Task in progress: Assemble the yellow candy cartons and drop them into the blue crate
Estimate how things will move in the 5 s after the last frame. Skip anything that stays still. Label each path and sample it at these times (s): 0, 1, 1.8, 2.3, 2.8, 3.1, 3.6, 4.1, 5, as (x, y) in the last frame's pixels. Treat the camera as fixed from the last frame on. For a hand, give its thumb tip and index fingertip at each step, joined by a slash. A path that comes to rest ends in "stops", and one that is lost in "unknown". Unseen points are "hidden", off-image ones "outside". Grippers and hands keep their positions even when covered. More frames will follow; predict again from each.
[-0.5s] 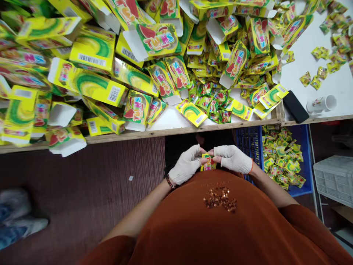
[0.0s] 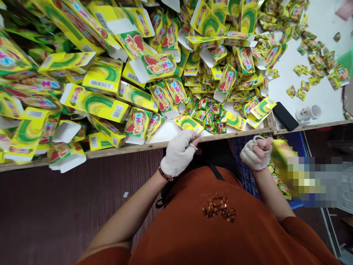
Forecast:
yellow candy carton: (189, 124) (189, 124) (189, 124) (189, 124) (189, 124) (194, 128) (191, 123) (195, 134) (204, 140)
bunch of small candy packets: hidden hidden (207, 127) (207, 129) (210, 126) (301, 65) (213, 129) (215, 130) (212, 136)
left hand: (198, 140)/(198, 139) (193, 99)/(191, 99) (202, 121)/(197, 132) (212, 130)/(206, 125) (196, 129)/(198, 123) (185, 129)/(196, 121) (191, 128)/(188, 121) (194, 140)/(191, 128) (200, 144)/(201, 129)
right hand: (262, 139)/(239, 144) (231, 121)/(230, 123) (216, 124)/(218, 126) (212, 126)/(213, 126) (209, 126)/(211, 121) (308, 59)/(306, 49) (212, 127)/(210, 126) (213, 125)/(213, 125) (212, 138)/(212, 140)

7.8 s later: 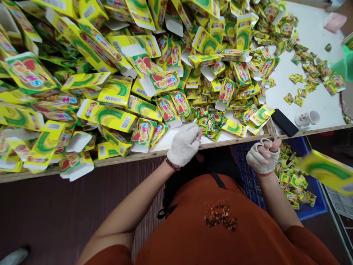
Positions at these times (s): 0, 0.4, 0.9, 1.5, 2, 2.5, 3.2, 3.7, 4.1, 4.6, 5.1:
yellow candy carton: (167, 110) (167, 110) (167, 110) (167, 110) (167, 110) (167, 110) (171, 113) (187, 132) (199, 141) (205, 142) (206, 145)
left hand: (200, 133)/(203, 133) (199, 97)/(201, 96) (203, 133)/(205, 137) (207, 131)/(207, 126) (209, 129)/(204, 125) (214, 136)/(208, 134) (173, 109)/(180, 111) (183, 138)/(183, 127) (194, 145)/(197, 134) (200, 146)/(201, 135) (204, 147)/(204, 134)
right hand: (276, 139)/(260, 146) (223, 138)/(215, 141) (210, 138)/(209, 134) (218, 132)/(219, 128) (218, 128)/(218, 128) (212, 131)/(214, 127) (213, 132)/(212, 129) (218, 128)/(217, 127) (212, 135)/(210, 136) (215, 137)/(216, 137) (209, 147)/(210, 152)

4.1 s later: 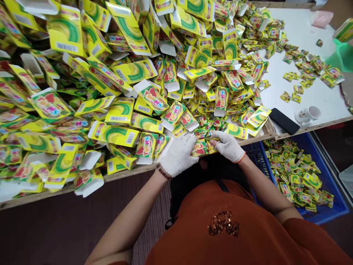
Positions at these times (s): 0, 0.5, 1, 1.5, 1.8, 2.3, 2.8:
yellow candy carton: (199, 149) (205, 149) (205, 152) (207, 158) (208, 179) (205, 186) (204, 188)
left hand: (195, 153)/(196, 142) (201, 153)/(201, 143) (204, 154)/(204, 141) (205, 154)/(199, 145) (208, 170)/(206, 171) (201, 176)/(202, 179) (200, 188)/(204, 183)
right hand: (210, 141)/(209, 142) (214, 143)/(215, 143) (208, 153)/(210, 159) (211, 150)/(214, 144) (212, 168)/(217, 171) (208, 175)/(207, 180) (210, 188)/(206, 188)

